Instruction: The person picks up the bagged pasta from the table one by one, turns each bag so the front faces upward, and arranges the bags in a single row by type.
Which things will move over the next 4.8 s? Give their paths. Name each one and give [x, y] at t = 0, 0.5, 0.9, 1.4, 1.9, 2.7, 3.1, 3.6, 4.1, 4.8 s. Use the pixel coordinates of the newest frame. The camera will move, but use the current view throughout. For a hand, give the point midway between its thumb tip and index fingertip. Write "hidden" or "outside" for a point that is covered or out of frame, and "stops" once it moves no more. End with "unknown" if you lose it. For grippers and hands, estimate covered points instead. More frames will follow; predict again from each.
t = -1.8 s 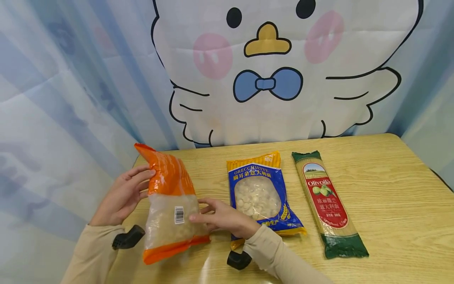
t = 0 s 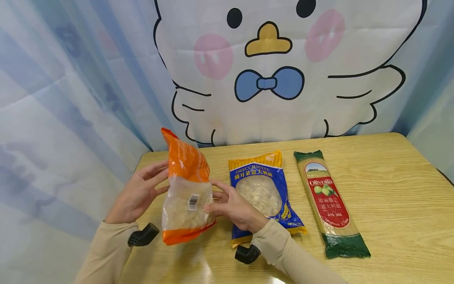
orange and clear pasta bag: [188, 188] [191, 186] [197, 183] [200, 181] [194, 186] [205, 194] [204, 194] [204, 198] [207, 194] [192, 197]
left hand: [176, 164] [182, 173] [190, 177] [188, 174] [181, 168] [190, 175] [185, 177] [186, 177] [178, 167] [164, 163]
right hand: [206, 193] [210, 192] [214, 191] [217, 190] [219, 181] [221, 177] [219, 176] [219, 177] [229, 174] [219, 198]

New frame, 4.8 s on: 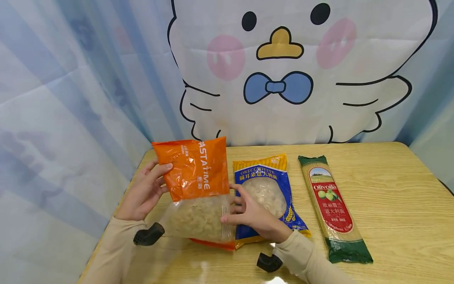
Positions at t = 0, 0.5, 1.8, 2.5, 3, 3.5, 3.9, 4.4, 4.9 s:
orange and clear pasta bag: [199, 195] [191, 190] [189, 197] [190, 202] stops
left hand: [173, 160] [163, 157] [163, 164] [164, 170] [167, 172] [168, 172] [170, 174] [168, 174] [170, 165]
right hand: [226, 197] [222, 203] [219, 206] [216, 212] [216, 213] [214, 212] [214, 211] [213, 209] [215, 197]

